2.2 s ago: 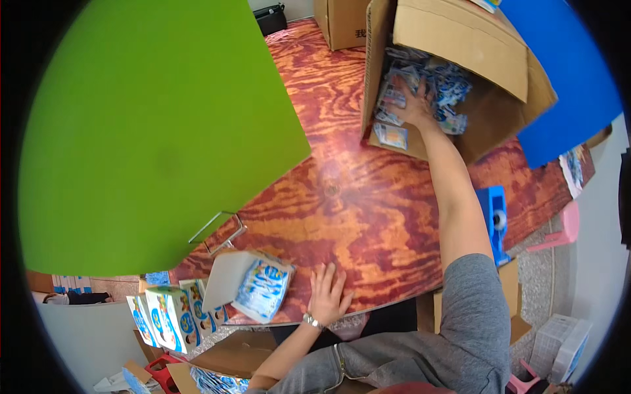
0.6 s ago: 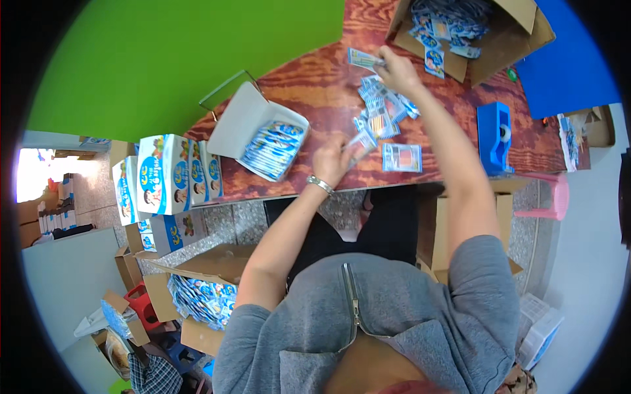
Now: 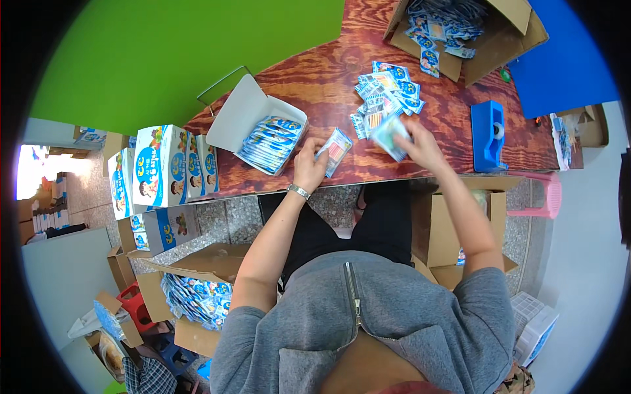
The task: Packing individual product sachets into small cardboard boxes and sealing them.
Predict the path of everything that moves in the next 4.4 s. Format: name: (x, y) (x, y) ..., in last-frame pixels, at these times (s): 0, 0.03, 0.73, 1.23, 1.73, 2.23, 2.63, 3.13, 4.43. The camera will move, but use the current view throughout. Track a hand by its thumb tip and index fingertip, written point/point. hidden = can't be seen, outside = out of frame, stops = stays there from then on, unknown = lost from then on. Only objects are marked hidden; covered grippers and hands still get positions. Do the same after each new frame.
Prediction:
stack of blue sachets: (335, 151) (336, 150) (353, 156) (364, 154) (364, 161) stops
handful of blue sachets: hidden hidden hidden hidden hidden (393, 54) (394, 64) (381, 60) (349, 124)
left hand: (325, 150)/(322, 145) (325, 150)/(321, 144) (341, 142)/(342, 133) (351, 162)/(354, 144) (347, 168)/(354, 156) (347, 168)/(358, 146) (348, 167)/(359, 148) (345, 168)/(359, 149) (342, 167)/(355, 152)
right hand: (394, 140)/(399, 131) (391, 133)/(396, 124) (366, 162)/(349, 147) (381, 104)/(392, 91) (369, 117)/(363, 107) (397, 58)/(395, 46) (396, 69)/(399, 59) (391, 68)/(385, 56) (360, 136)/(349, 105)

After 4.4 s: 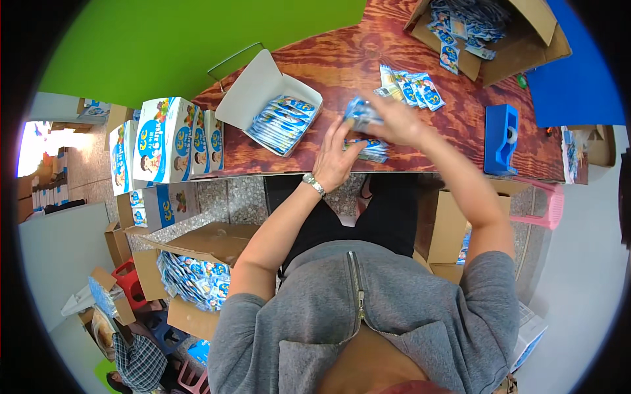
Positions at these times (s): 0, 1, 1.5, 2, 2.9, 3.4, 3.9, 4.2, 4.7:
white and blue printed sachet box: (279, 117) (279, 117) (279, 117) (279, 117) (279, 117) (279, 117) (279, 117) (279, 117) (261, 121)
stack of blue sachets: (370, 150) (373, 150) (375, 151) (375, 150) (374, 151) (368, 139) (370, 137) (363, 132) (270, 104)
handful of blue sachets: (419, 91) (414, 92) (408, 87) (390, 97) (382, 67) hidden hidden hidden hidden
left hand: (351, 156)/(366, 142) (359, 159)/(371, 133) (360, 160)/(372, 133) (360, 160)/(372, 133) (360, 158)/(376, 134) (360, 158)/(359, 117) (363, 156)/(356, 105) (357, 152)/(352, 110) (287, 151)/(280, 142)
right hand: (372, 127)/(363, 94) (416, 93)/(427, 88) (405, 92)/(423, 80) (406, 106)/(398, 92) (382, 81)/(390, 53) (366, 126)/(356, 101) (366, 144)/(363, 108) (374, 151)/(365, 114) (282, 127)/(282, 80)

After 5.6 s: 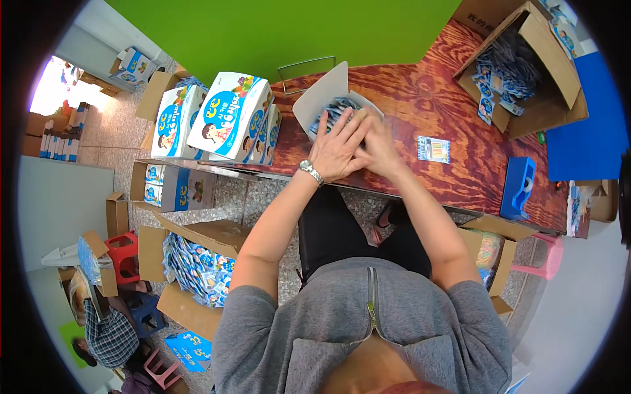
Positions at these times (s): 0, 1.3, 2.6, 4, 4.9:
white and blue printed sachet box: (338, 123) (380, 162) (378, 169) (382, 164) (403, 159)
stack of blue sachets: (337, 114) (381, 151) hidden hidden hidden
left hand: (372, 160)/(369, 120) (373, 200)/(408, 179) (355, 187)/(381, 160) (364, 187)/(381, 163) (387, 185)/(402, 171)
right hand: (353, 140)/(356, 112) (440, 123)/(418, 123) (375, 200)/(369, 160) (393, 193)/(381, 170) (413, 186)/(425, 163)

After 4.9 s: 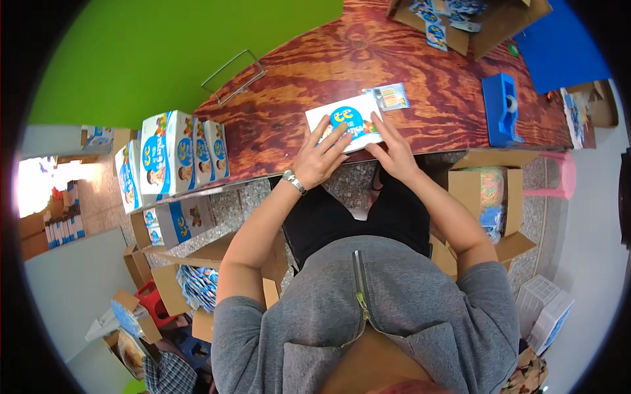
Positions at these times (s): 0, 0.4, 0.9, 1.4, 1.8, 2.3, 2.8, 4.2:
white and blue printed sachet box: (345, 124) (338, 124) (334, 123) (342, 117) (343, 120) (348, 118) (334, 121) (110, 182)
strip of clear tape: hidden hidden (507, 137) (406, 135) (359, 138) hidden hidden hidden
left hand: (341, 157)/(348, 137) (329, 152)/(337, 138) (327, 150)/(335, 136) (344, 146)/(347, 129) (346, 148)/(346, 132) (349, 151)/(355, 131) (341, 149)/(346, 127) (126, 197)/(106, 192)
right hand: (368, 147)/(371, 119) (508, 113)/(511, 107) (510, 135)/(507, 137) (402, 134)/(400, 134) (352, 141)/(354, 137) (362, 141)/(369, 122) (359, 132)/(361, 103) (312, 119)/(293, 91)

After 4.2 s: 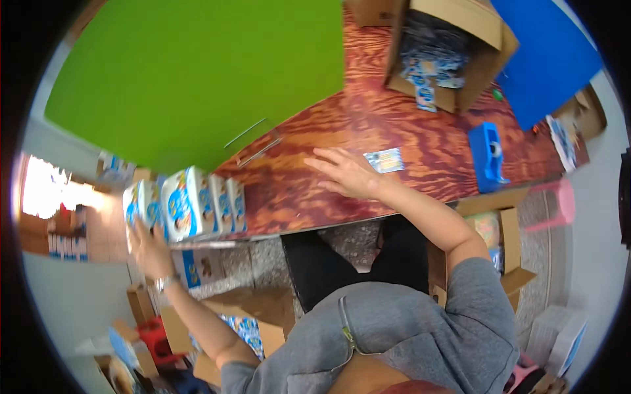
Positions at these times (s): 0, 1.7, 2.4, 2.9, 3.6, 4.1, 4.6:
white and blue printed sachet box: hidden (315, 149) (319, 171) (315, 166) stops
stack of blue sachets: hidden hidden hidden hidden (416, 168) (423, 149) (421, 155)
single blue sachet with orange window: (385, 161) (387, 161) (399, 194) stops
left hand: (153, 226)/(134, 216) (319, 182)/(324, 174) (322, 205)/(328, 193) (312, 202)/(320, 188) (396, 223)/(401, 200) (399, 224)/(400, 200) (393, 222)/(396, 202)
right hand: (327, 182)/(311, 157) (387, 184)/(378, 166) (411, 81)/(422, 70) (382, 140)/(390, 119) (415, 178)/(417, 159) (425, 147)/(419, 137) (425, 164)/(425, 144)

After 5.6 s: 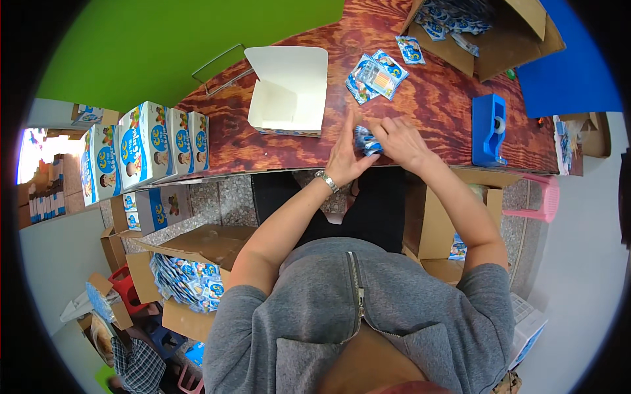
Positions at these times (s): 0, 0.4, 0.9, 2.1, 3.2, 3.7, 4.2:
stack of blue sachets: (368, 141) (375, 144) (374, 144) (372, 131) (375, 154) stops
handful of blue sachets: (376, 77) (376, 77) (367, 77) (367, 116) hidden hidden hidden
handful of blue sachets: hidden hidden hidden hidden (411, 54) (372, 109) (372, 109)
left hand: (370, 150)/(355, 115) (371, 153)/(370, 123) (369, 157)/(368, 131) (372, 150)/(368, 132) (364, 167)/(372, 140) stops
right hand: (382, 155)/(373, 125) (379, 148)/(372, 120) (376, 90)/(370, 80) (374, 126)/(359, 97) (409, 50)/(422, 42) (420, 105)/(425, 88) (405, 82)/(397, 73)

